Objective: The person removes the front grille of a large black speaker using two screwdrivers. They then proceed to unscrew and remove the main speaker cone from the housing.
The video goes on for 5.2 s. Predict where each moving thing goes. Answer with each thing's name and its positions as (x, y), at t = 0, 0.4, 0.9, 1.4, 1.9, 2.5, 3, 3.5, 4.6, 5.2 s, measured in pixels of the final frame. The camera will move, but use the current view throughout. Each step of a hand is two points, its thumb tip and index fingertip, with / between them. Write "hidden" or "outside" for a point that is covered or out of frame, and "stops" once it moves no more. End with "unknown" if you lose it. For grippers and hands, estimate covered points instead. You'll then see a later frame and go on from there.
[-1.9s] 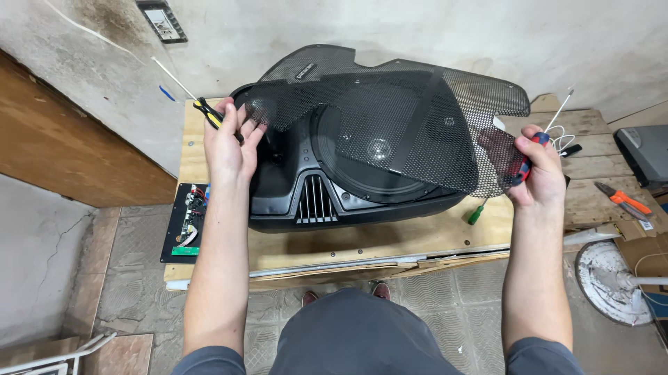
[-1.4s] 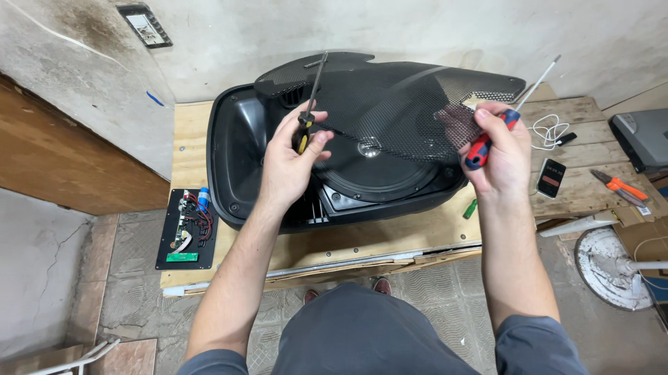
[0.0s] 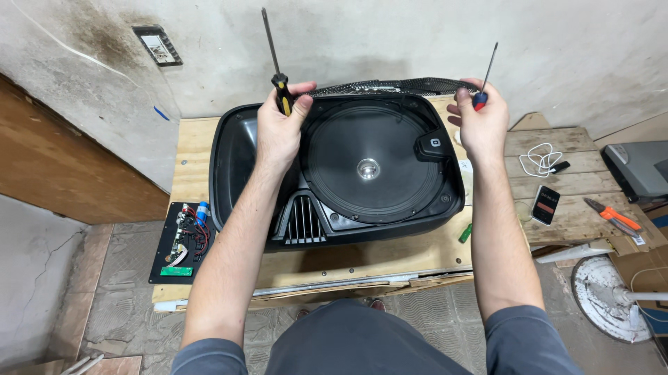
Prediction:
black metal mesh speaker grille: (386, 86) (377, 61) (363, 56) (358, 48) (359, 45) (367, 36) (381, 38) (358, 50) (343, 74) (343, 74)
black and yellow screwdriver: (280, 80) (269, 36) (274, 26) (279, 41) (280, 50) (283, 86) (293, 104) (295, 104) (354, 124) (362, 158)
red and blue screwdriver: (480, 97) (470, 59) (449, 26) (434, 46) (434, 48) (432, 49) (445, 58) (434, 65) (460, 109) (489, 199)
left hand: (309, 94)/(308, 86) (297, 47)/(297, 40) (296, 40)/(290, 26) (293, 56)/(276, 35) (290, 64)/(275, 45) (288, 101)/(279, 85) (296, 119)/(292, 103) (299, 119)/(296, 104) (355, 138)/(348, 130) (357, 171)/(354, 158)
right hand: (461, 88)/(466, 76) (452, 54)/(452, 58) (433, 26)/(434, 32) (421, 48)/(423, 43) (418, 48)/(431, 34) (419, 53)/(420, 40) (434, 60)/(438, 54) (422, 65)/(425, 65) (453, 118)/(453, 95) (484, 192)/(494, 189)

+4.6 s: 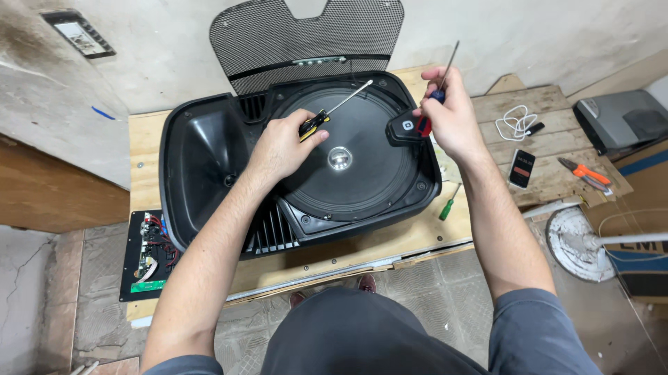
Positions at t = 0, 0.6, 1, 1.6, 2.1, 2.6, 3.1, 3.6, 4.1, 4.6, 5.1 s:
black and yellow screwdriver: (322, 118) (335, 152) (332, 153) (354, 162) (385, 158) (403, 161) (415, 162) (413, 171) (398, 181) (405, 192) (403, 198)
red and blue screwdriver: (436, 98) (468, 186) (438, 216) (429, 225) stops
left hand: (324, 134)/(316, 124) (332, 167)/(326, 152) (330, 166)/(323, 152) (347, 176)/(342, 157) (386, 166)/(387, 141) (402, 166)/(408, 136) (414, 170)/(424, 137) (399, 182)/(408, 167) (401, 202)/(400, 203) (397, 204)/(406, 199) (404, 207)/(409, 198)
right hand: (430, 104)/(428, 78) (465, 176)/(475, 171) (436, 208)/(446, 207) (454, 154)/(457, 153) (378, 179)/(375, 169) (388, 182)/(387, 174) (397, 182)/(399, 165) (391, 182)/(393, 169) (400, 177)/(409, 156) (413, 157)/(410, 174) (407, 164)/(412, 183)

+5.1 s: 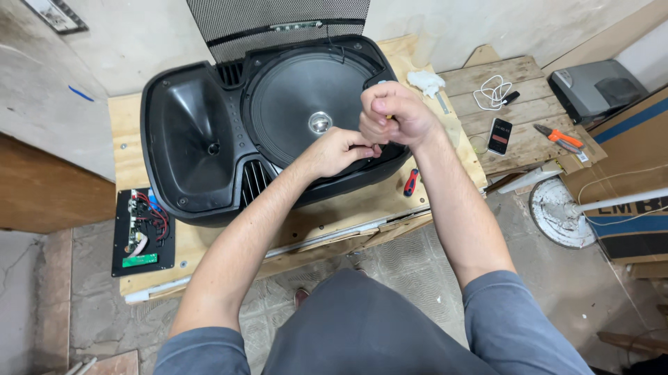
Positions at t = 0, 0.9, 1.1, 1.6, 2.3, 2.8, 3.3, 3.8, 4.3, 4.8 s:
black and yellow screwdriver: (376, 144) (375, 136) (374, 125) (373, 133) (392, 117) (375, 131) (377, 135) (375, 122) (369, 134) (374, 124)
right hand: (374, 103)/(381, 124) (376, 94)/(386, 111) (372, 79)/(359, 96) (373, 73)/(368, 102) (376, 96)/(388, 84) (377, 87)/(359, 102) (392, 81)/(382, 92) (377, 82)/(364, 80) (361, 75)/(352, 90) (372, 90)/(364, 79)

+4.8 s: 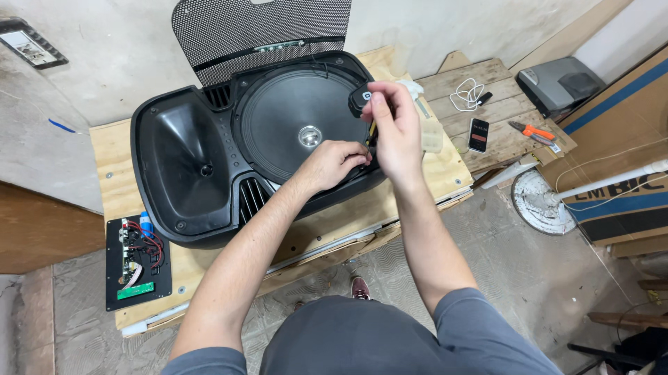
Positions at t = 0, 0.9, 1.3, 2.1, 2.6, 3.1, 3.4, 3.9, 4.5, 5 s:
right hand: (369, 100)/(361, 90) (377, 100)/(376, 90) (354, 113)/(347, 123) (373, 99)/(370, 99) (359, 99)/(349, 95) (355, 114)/(344, 125) (361, 98)/(346, 101) (373, 103)/(362, 112) (384, 86)/(368, 93) (391, 104)/(381, 97)

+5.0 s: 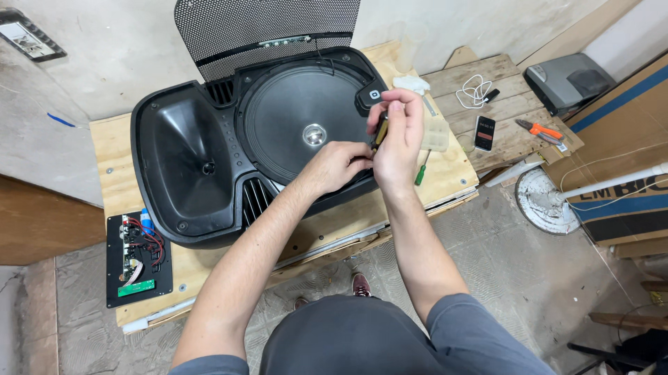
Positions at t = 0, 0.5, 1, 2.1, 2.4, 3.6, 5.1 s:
black and yellow screwdriver: (379, 135) (373, 127) (382, 136) (381, 137) (375, 134) (386, 129) (358, 133)
left hand: (374, 162)/(375, 160) (375, 160)/(373, 161) (379, 162)/(376, 163) (376, 162)/(376, 162) (377, 161)/(375, 162) (373, 159)/(377, 156) (337, 156)/(347, 152)
right hand: (398, 101)/(388, 93) (383, 82)/(369, 81) (392, 98)/(369, 104) (391, 101)/(383, 100) (375, 94)/(362, 101) (381, 111)/(396, 94) (361, 117)/(378, 93)

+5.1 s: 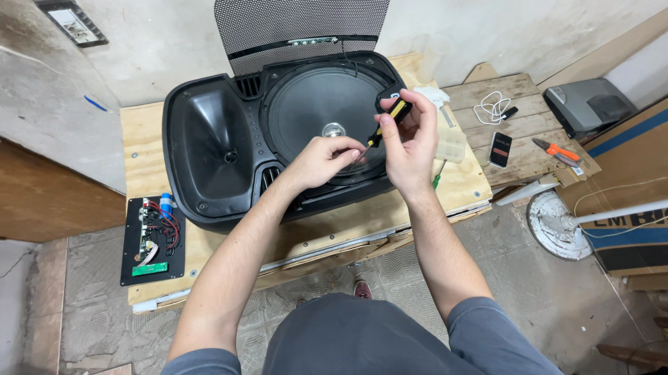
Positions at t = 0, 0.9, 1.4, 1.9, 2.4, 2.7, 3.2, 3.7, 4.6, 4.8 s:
black and yellow screwdriver: (380, 131) (336, 136) (333, 137) (334, 138) (336, 149) (345, 140) (337, 138) (330, 137) (329, 141) (338, 140)
left hand: (357, 153)/(367, 150) (333, 164)/(342, 159) (332, 166)/(340, 161) (334, 168)/(340, 164) (336, 171)/(336, 169) (338, 174)/(337, 170) (336, 173)/(331, 172) (333, 167)/(333, 163) (336, 171)/(329, 171) (344, 176)/(331, 174)
right hand: (386, 115)/(405, 93) (330, 126)/(337, 102) (327, 128)/(332, 104) (323, 133)/(338, 103) (330, 137)/(325, 121) (342, 111)/(325, 124) (323, 110)/(313, 116) (317, 123)/(325, 101) (315, 148)/(324, 113) (321, 146)/(327, 131)

